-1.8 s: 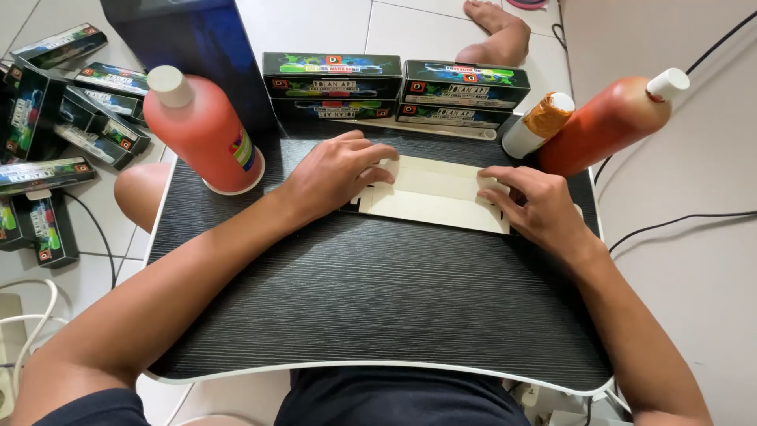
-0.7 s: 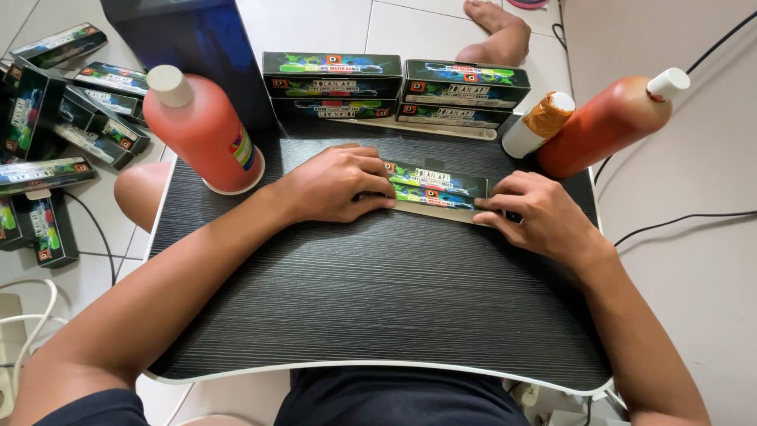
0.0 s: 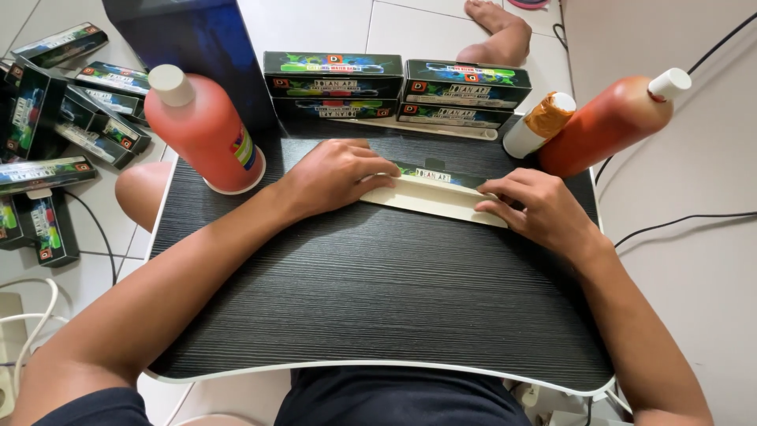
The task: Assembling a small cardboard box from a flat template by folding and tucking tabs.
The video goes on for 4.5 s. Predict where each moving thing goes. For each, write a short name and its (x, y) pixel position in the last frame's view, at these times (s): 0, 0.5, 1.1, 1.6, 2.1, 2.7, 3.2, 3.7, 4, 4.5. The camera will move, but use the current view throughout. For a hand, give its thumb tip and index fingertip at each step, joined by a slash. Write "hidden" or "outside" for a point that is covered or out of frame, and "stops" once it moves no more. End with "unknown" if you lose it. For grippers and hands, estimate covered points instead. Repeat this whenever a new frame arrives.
left hand: (393, 181)/(389, 175) (393, 171)/(384, 172) (391, 171)/(390, 160) (374, 174)/(389, 164) (374, 177)/(382, 162) (375, 176)/(385, 132) (372, 177)/(383, 161) (375, 177)/(382, 168) (386, 177)/(384, 164) (376, 169)/(389, 154)
right hand: (482, 199)/(482, 189) (482, 190)/(495, 195) (481, 186)/(489, 177) (491, 189)/(485, 180) (486, 191)/(485, 177) (491, 196)/(499, 153) (490, 198)/(492, 179) (493, 197)/(492, 192) (492, 194)/(490, 185) (498, 189)/(496, 170)

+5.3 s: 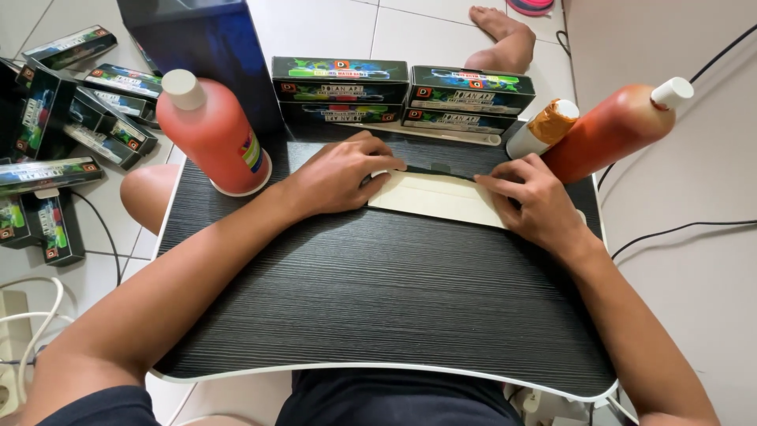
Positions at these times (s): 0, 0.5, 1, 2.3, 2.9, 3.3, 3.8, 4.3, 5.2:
left hand: (385, 178)/(400, 169) (378, 179)/(420, 178) (379, 181)/(406, 178) (403, 216)/(408, 205) (410, 213)/(404, 207) (414, 209)/(411, 193) (414, 210)/(412, 184) (399, 209)/(407, 194) (408, 210)/(411, 180)
right hand: (493, 185)/(479, 182) (462, 203)/(440, 181) (474, 191)/(474, 196) (481, 226)/(478, 217) (471, 231)/(474, 220) (449, 216)/(470, 213) (442, 214)/(474, 206) (464, 224)/(472, 204) (470, 232)/(468, 194)

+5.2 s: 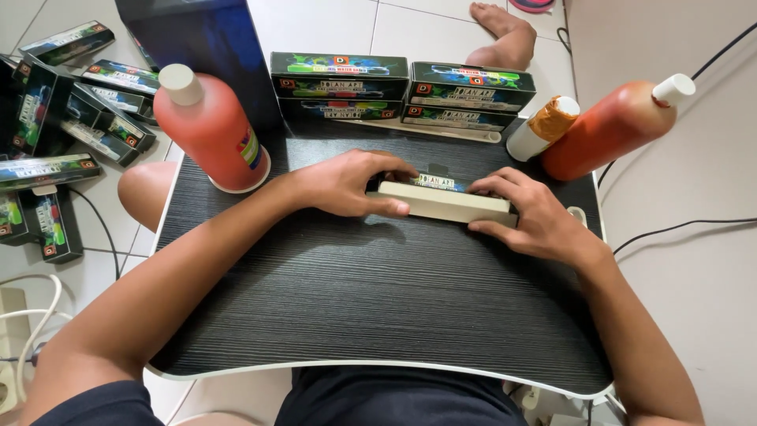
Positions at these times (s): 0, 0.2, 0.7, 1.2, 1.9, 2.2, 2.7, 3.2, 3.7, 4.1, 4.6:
printed cardboard box template: (442, 199) (438, 200) (432, 225) (431, 226) (433, 227) (434, 227) (439, 226) (438, 238) stops
left hand: (408, 207)/(411, 176) (402, 154)/(407, 176) (401, 244)/(411, 189) (393, 266)/(415, 189) (396, 266)/(423, 167) (393, 270)/(430, 171) (409, 241)/(424, 169) (400, 201)/(407, 195) (361, 203)/(392, 210) (371, 205)/(394, 211) (382, 203)/(388, 205)
right hand: (470, 229)/(469, 190) (486, 215)/(479, 195) (478, 292)/(475, 256) (464, 279)/(467, 230) (469, 235)/(473, 168) (470, 237)/(472, 168) (472, 217)/(478, 172) (484, 216)/(482, 206) (530, 233)/(485, 217) (511, 230)/(493, 212) (504, 227)/(493, 218)

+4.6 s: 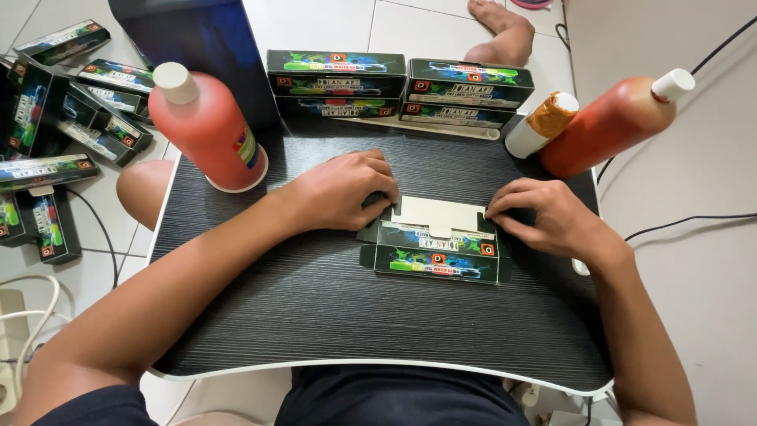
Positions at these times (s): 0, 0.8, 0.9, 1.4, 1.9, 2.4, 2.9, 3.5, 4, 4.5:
printed cardboard box template: (438, 238) (438, 238) (438, 238) (432, 235) (433, 220) (435, 222) (435, 221) (429, 227) (427, 233) (428, 234)
left hand: (381, 202)/(387, 204) (375, 217)/(399, 203) (363, 218)/(400, 199) (376, 189)/(368, 184) (379, 175)/(383, 132) (386, 197)/(390, 146) (378, 179)/(386, 179) (381, 196)/(386, 179) (381, 197)/(383, 185) (385, 198)/(381, 178)
right hand: (503, 226)/(492, 217) (496, 235)/(478, 212) (501, 237)/(486, 213) (515, 217)/(513, 208) (497, 196)/(502, 167) (491, 205)/(500, 171) (496, 190)/(485, 189) (493, 197)/(480, 180) (498, 211)/(477, 194) (501, 224)/(497, 213)

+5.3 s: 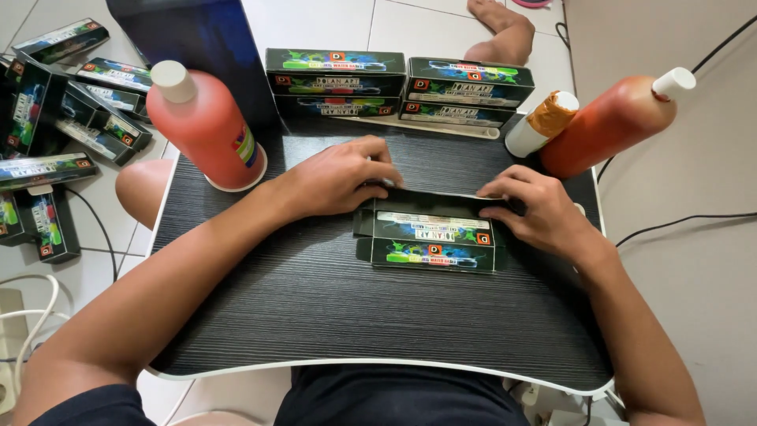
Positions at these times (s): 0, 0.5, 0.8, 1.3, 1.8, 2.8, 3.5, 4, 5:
printed cardboard box template: (433, 230) (431, 234) (432, 235) (431, 239) (433, 249) (434, 228) stops
left hand: (381, 197)/(391, 184) (379, 222)/(387, 207) (402, 219)/(401, 194) (397, 227)/(408, 199) (392, 266)/(409, 230) (405, 223)/(417, 186) (403, 217)/(404, 193) (412, 225)/(412, 222) (362, 228)/(388, 218)
right hand: (484, 216)/(481, 194) (482, 243)/(484, 223) (467, 227)/(477, 206) (469, 231)/(467, 206) (463, 249)/(457, 222) (461, 228)/(450, 193) (464, 225)/(451, 201) (435, 223)/(448, 218) (503, 234)/(478, 219)

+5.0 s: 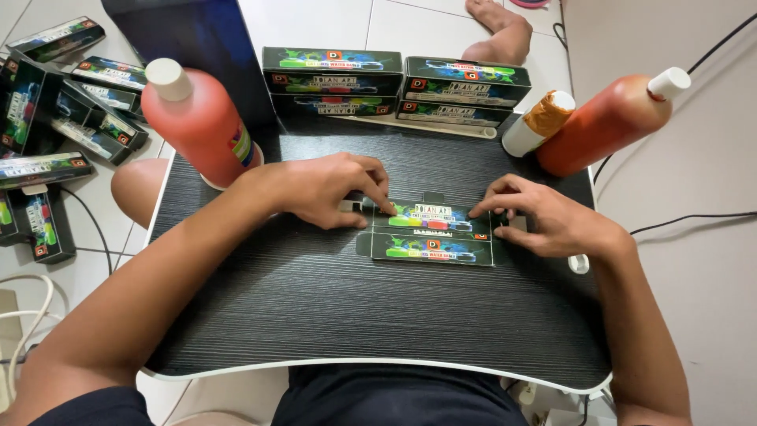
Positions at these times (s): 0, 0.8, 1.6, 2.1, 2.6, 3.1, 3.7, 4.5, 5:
left hand: (361, 226)/(388, 216) (338, 218)/(395, 212) (349, 210)/(393, 211) (386, 210)/(386, 208) (389, 219)/(380, 208) (379, 212)/(374, 213) (386, 220)/(380, 207) (387, 177)/(394, 168) (395, 271)/(398, 202)
right hand: (502, 233)/(477, 218) (519, 225)/(475, 215) (517, 227)/(485, 216) (521, 224)/(493, 220) (499, 221)/(478, 200) (496, 214)/(488, 211) (492, 231)/(487, 217) (489, 196)/(488, 184) (473, 246)/(480, 229)

